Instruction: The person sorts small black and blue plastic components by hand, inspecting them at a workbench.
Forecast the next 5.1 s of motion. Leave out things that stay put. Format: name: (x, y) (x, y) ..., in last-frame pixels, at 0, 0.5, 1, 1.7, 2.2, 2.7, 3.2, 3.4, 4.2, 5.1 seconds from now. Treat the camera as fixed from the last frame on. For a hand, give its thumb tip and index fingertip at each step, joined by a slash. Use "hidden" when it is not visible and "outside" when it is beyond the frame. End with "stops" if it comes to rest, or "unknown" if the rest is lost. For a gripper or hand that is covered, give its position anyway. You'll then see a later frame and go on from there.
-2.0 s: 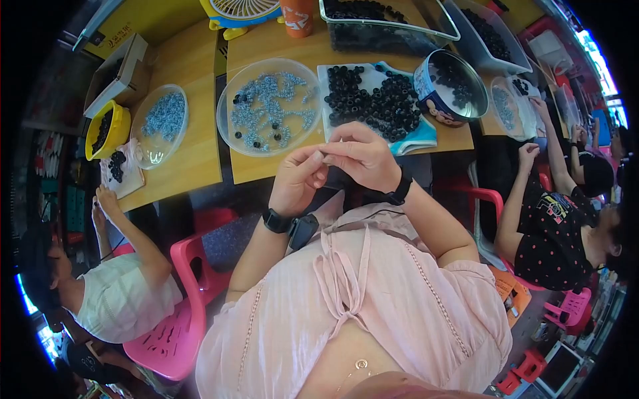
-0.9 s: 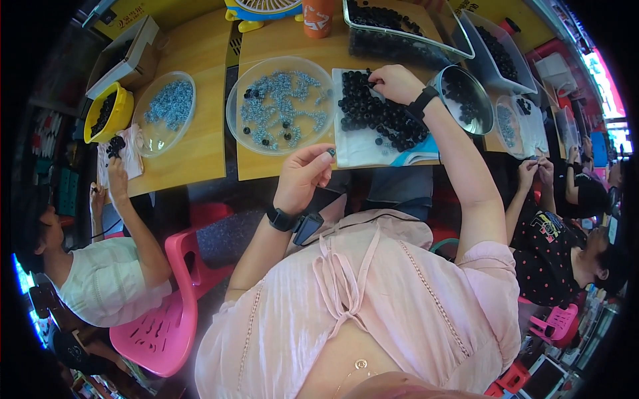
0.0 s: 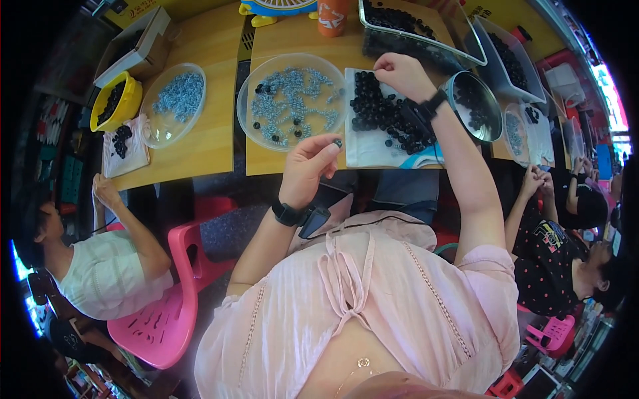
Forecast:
small black plastic ring: (337, 144) (351, 143) (359, 150) (357, 154) (353, 160) (358, 148) (358, 149) (357, 150) (367, 163) hidden
small black plastic cap: hidden (358, 142) (364, 149) (361, 154) (356, 160) (362, 148) (362, 149) (361, 150) (370, 163) hidden
left hand: (333, 147)/(338, 136) (352, 152)/(351, 136) (358, 159)/(358, 141) (355, 165)/(357, 147) (353, 168)/(355, 152) (356, 156)/(353, 141) (354, 158)/(353, 141) (354, 160)/(353, 143) (369, 171)/(373, 154) (361, 151)/(362, 145)
right hand: (377, 73)/(377, 68) (367, 149)/(360, 139) (375, 151)/(369, 144) (368, 152)/(360, 148) (364, 156)/(352, 156) (372, 150)/(365, 143) (368, 151)/(363, 146) (367, 153)/(364, 146) (377, 160)/(372, 162) (404, 79)/(404, 76)

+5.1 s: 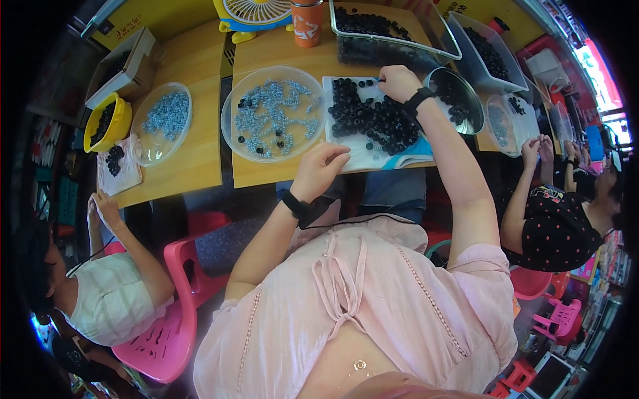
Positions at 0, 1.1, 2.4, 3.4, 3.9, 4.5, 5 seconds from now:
small black plastic ring: (380, 80) (326, 150) (309, 156) (319, 164) (324, 167) (328, 157) (333, 159)
small black plastic cap: (369, 146) (369, 146) (369, 146) (369, 146) (354, 149) (333, 155) (337, 159)
left hand: (345, 157)/(346, 150) (321, 150)/(329, 143) (306, 161)/(313, 150) (316, 175)/(323, 164) (322, 173)/(326, 160) (331, 167)/(328, 150) (334, 168)/(333, 151)
right hand: (383, 82)/(383, 80) (381, 119)/(377, 114) (302, 100)/(301, 101) (329, 177)/(320, 169) (354, 140)/(352, 139) (340, 158)/(338, 150) (346, 157)/(337, 154)

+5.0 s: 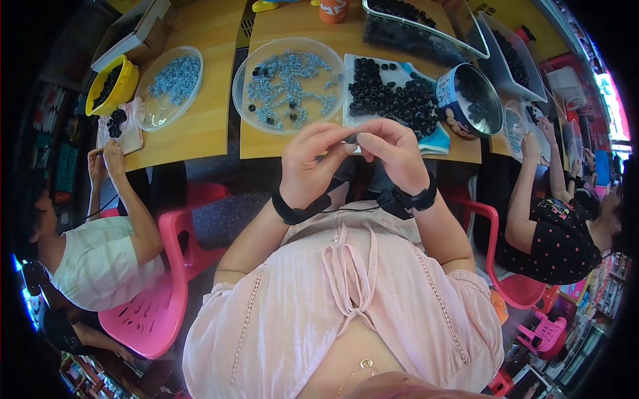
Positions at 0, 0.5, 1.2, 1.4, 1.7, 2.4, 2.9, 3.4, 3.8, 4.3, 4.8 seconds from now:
small black plastic ring: hidden hidden hidden hidden (369, 101) (326, 135) (313, 128) (339, 138) (341, 146) (346, 145) (342, 137)
tiny blue plastic insert: hidden hidden hidden hidden hidden hidden (322, 94) (342, 136) (344, 140) (346, 145) (342, 137)
left hand: (350, 148)/(352, 129) (352, 149)/(353, 133) (356, 150)/(356, 140) (355, 150)/(356, 141) (352, 136)/(358, 135) (325, 142)/(331, 127) (310, 134)/(314, 118) (337, 147)/(341, 130) (344, 153)/(350, 138) (342, 151)/(350, 138) (338, 144)/(344, 130)
right hand: (364, 137)/(354, 134) (363, 137)/(353, 138) (426, 79)/(426, 75) (413, 73)/(413, 72) (379, 109)/(375, 97) (338, 71)/(337, 70) (330, 98)/(330, 93) (349, 144)/(350, 144) (351, 145)/(347, 145) (401, 83)/(401, 77) (392, 83)/(392, 78)

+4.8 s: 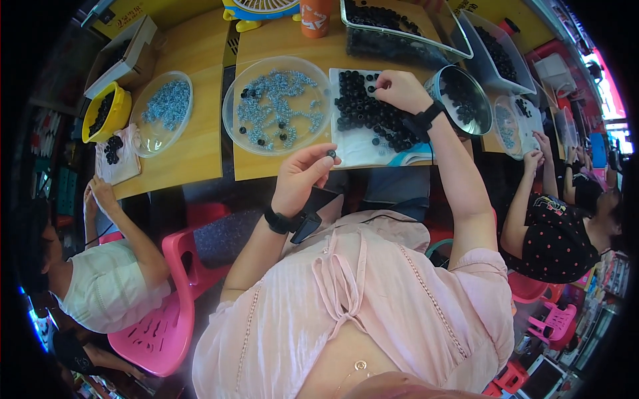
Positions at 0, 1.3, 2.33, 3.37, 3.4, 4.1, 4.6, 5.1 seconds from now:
small black plastic ring: (332, 154) (352, 139) (360, 149) (356, 162) (355, 162) hidden hidden hidden
small black plastic cap: (371, 89) (368, 130) (364, 148) (359, 162) (358, 162) hidden hidden hidden
tiny blue plastic insert: (332, 154) (352, 139) hidden hidden hidden hidden hidden hidden
left hand: (328, 161)/(334, 146) (352, 147)/(354, 134) (358, 158)/(360, 140) (356, 168)/(361, 152) (356, 169)/(360, 153) (365, 162)/(370, 149) (348, 163)/(352, 153) (347, 159)/(351, 150)
right hand: (379, 92)/(379, 88) (374, 130)/(366, 122) (373, 149)/(371, 140) (366, 155)/(357, 158) (365, 157)/(356, 160) (410, 141)/(406, 140) (408, 128)/(408, 125) (368, 156)/(366, 144)

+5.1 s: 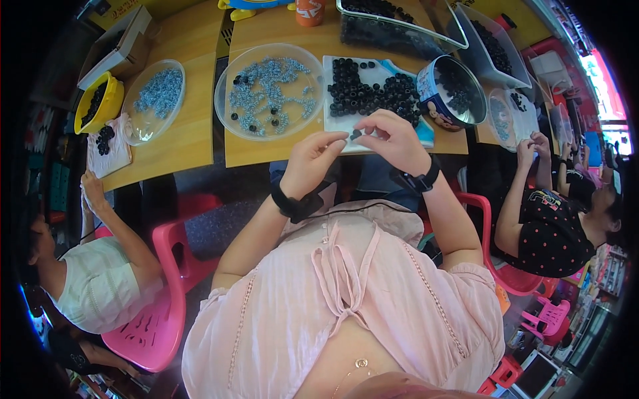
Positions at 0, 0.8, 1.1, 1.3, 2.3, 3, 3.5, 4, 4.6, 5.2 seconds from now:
small black plastic ring: (356, 134) (315, 138) (305, 141) (301, 141) (296, 131) (302, 138) (315, 153) (316, 143) (315, 151) (311, 150)
tiny blue plastic insert: hidden hidden hidden hidden (294, 88) (301, 137) (309, 141) (316, 143) (313, 151) (310, 150)
left hand: (340, 145)/(345, 137) (304, 139)/(314, 128) (293, 141)/(302, 129) (289, 142)/(300, 130) (289, 138)/(296, 120) (299, 147)/(303, 128) (306, 153)/(317, 141) (309, 149)/(317, 135) (309, 156)/(316, 144) unknown
right hand: (362, 142)/(360, 130) (326, 135)/(317, 126) (302, 92)/(300, 90) (301, 94)/(300, 93) (302, 92)/(293, 85) (313, 141)/(307, 133) (323, 155)/(315, 146) (361, 141)/(358, 134) (349, 123)/(347, 114) (295, 93)/(291, 92)

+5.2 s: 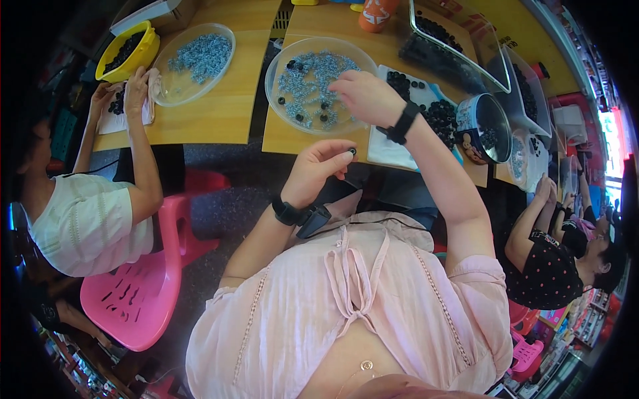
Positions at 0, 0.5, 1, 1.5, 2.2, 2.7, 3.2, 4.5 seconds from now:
small black plastic ring: (353, 153) (350, 151) (350, 149) (368, 154) (364, 153) hidden hidden (398, 153)
small black plastic cap: hidden hidden hidden hidden hidden hidden (410, 105) (405, 153)
tiny blue plastic insert: (353, 153) (350, 151) (350, 149) (368, 154) (364, 153) hidden hidden hidden
right hand: (345, 94)/(340, 92) (334, 94)/(317, 89) (420, 117)/(416, 109) (400, 146)/(397, 133) (431, 112)/(425, 103) (431, 111)/(427, 107) (417, 106)/(414, 103) (407, 159)/(410, 149)

